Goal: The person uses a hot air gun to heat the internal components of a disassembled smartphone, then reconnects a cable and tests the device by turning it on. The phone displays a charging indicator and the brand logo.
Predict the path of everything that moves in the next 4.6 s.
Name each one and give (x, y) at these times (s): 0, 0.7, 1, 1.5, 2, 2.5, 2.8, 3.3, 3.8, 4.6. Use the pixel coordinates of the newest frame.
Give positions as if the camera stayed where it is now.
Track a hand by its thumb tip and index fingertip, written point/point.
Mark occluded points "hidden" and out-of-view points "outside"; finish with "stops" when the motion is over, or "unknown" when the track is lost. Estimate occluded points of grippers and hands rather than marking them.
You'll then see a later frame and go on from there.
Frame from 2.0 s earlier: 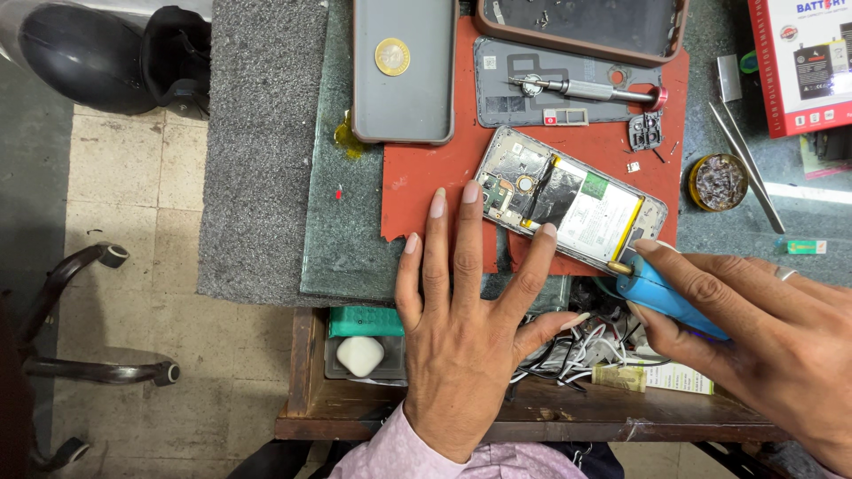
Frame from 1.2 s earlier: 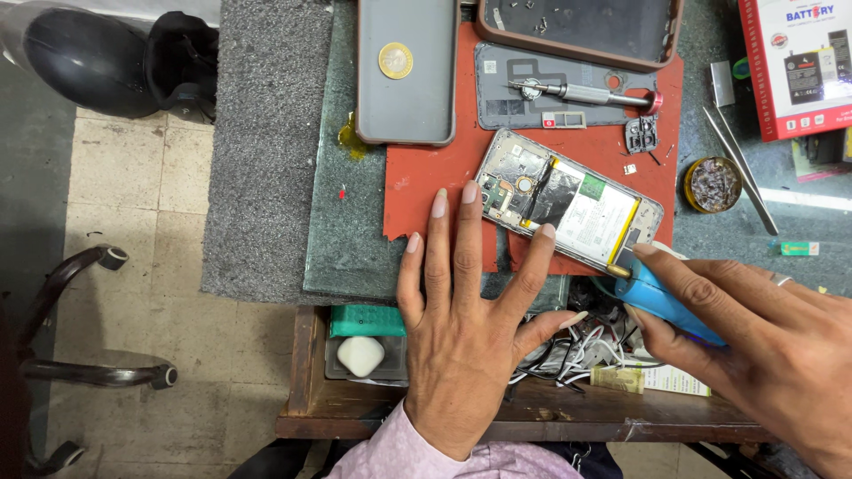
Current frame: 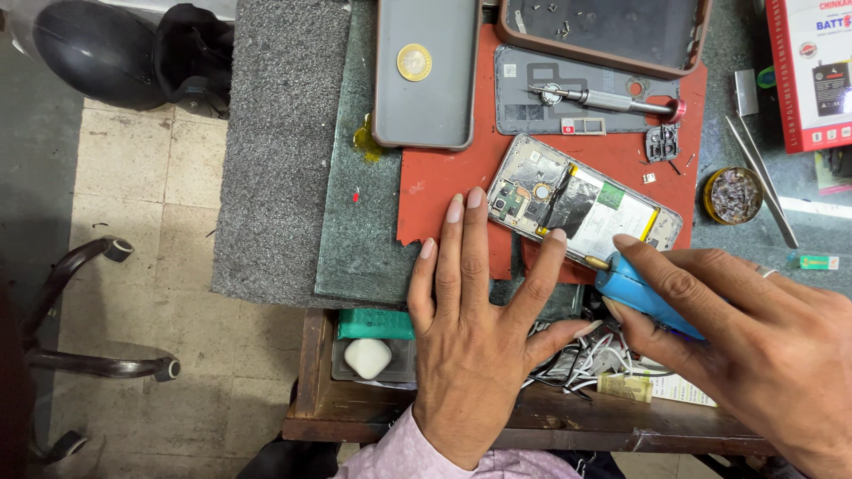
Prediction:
blue cordless rotary tool: (650, 299) (692, 327) (598, 397) (581, 455) (845, 221) outside stops
Oppo smartphone with open back: (583, 208) (585, 197) (585, 197) (585, 197) (585, 197) (571, 182) (572, 190) (583, 139) (639, 52) (672, 49)
left hand: (593, 326)/(559, 229) (577, 333)/(511, 245) (492, 328)/(486, 319) (356, 306)/(347, 320) (335, 261)/(300, 218) (348, 244)/(332, 208) (474, 230)/(487, 176) (557, 127)/(543, 51) outside outside
right hand: (622, 314)/(628, 238) (659, 348)/(675, 266) (583, 423)/(586, 347) (586, 476)/(587, 405) outside (641, 281)/(681, 190) (656, 274)/(676, 183) (684, 208)/(694, 143) (776, 142)/(764, 104) (762, 132)/(742, 112)

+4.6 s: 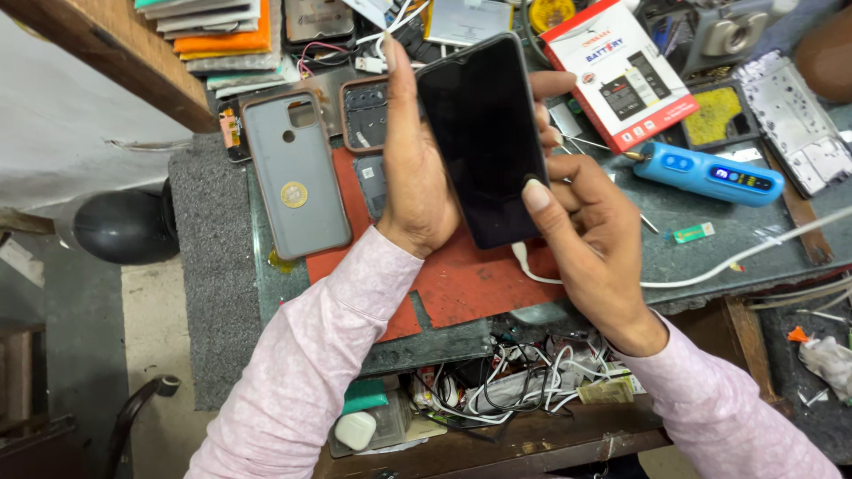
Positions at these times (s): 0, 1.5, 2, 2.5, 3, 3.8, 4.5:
Oppo smartphone with open back: (485, 140) (482, 155) stops
white charging cable: (699, 278) (691, 281) (688, 284) (688, 282) (685, 281) stops
left hand: (374, 55)/(549, 92) (367, 69)/(544, 74) (372, 65)/(544, 70) (376, 66)/(547, 74) (374, 64)/(545, 75) stops
right hand: (534, 192)/(524, 179) (529, 207)/(520, 187) (524, 208)/(518, 191) stops

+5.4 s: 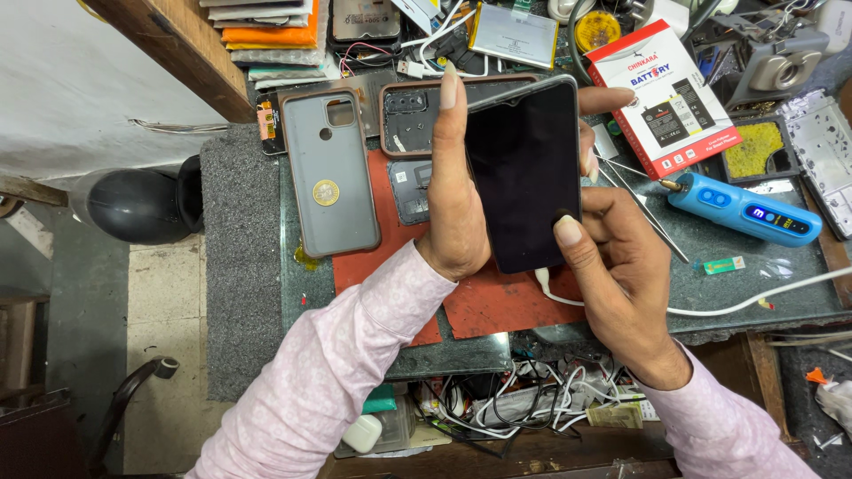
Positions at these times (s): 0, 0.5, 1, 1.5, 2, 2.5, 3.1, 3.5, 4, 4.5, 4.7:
Oppo smartphone with open back: (524, 174) (540, 188) (598, 144) (654, 110) (653, 104) (662, 103) (645, 119) (656, 120) (627, 133) (583, 157) (560, 172)
SIM card tray: hidden hidden (467, 200) (467, 200) (467, 200) (467, 200) (474, 198) (477, 194) (526, 225) hidden hidden
white charging cable: (720, 313) (724, 310) (735, 305) (740, 303) (753, 309) (759, 314) (781, 318) (787, 315) (790, 331) (783, 325) (778, 324)
left hand: (432, 82)/(610, 105) (444, 100)/(626, 129) (465, 59)/(525, 51) (448, 108)/(415, 103) (446, 72)/(422, 72) (457, 221)/(448, 198) (466, 213)/(456, 203) (466, 212)/(462, 195) (512, 236)/(521, 227) (515, 242)/(527, 231) (511, 249)/(526, 236)
right hand: (564, 226)/(557, 211) (574, 232)/(572, 220) (623, 207)/(613, 186) (667, 180)/(654, 171) (669, 176)/(655, 167) (679, 172)/(662, 170) (673, 183)/(648, 166) (681, 182)/(649, 169) (660, 193)/(627, 176) (629, 219)/(610, 198) (611, 234)/(601, 214)

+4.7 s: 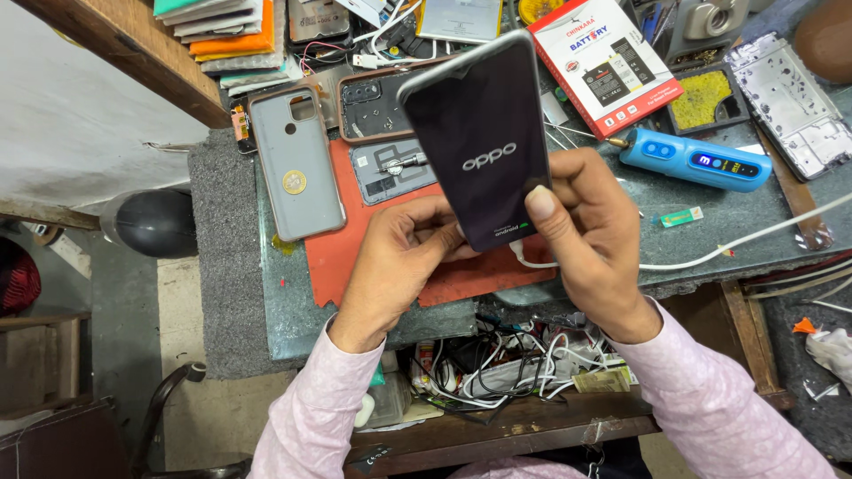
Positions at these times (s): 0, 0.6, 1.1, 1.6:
Oppo smartphone with open back: (485, 144) (431, 239) (550, 103) (505, 132)
SIM card tray: hidden hidden (455, 231) (435, 221)
white charging cable: (692, 262) (684, 252) (724, 252) (716, 253)
left hand: (464, 224)/(479, 211) (447, 234)/(461, 208) (444, 231)/(444, 216) (426, 219)/(440, 203)
right hand: (537, 196)/(530, 179) (497, 250)/(490, 231) (603, 143)/(585, 129) (563, 154)/(543, 134)

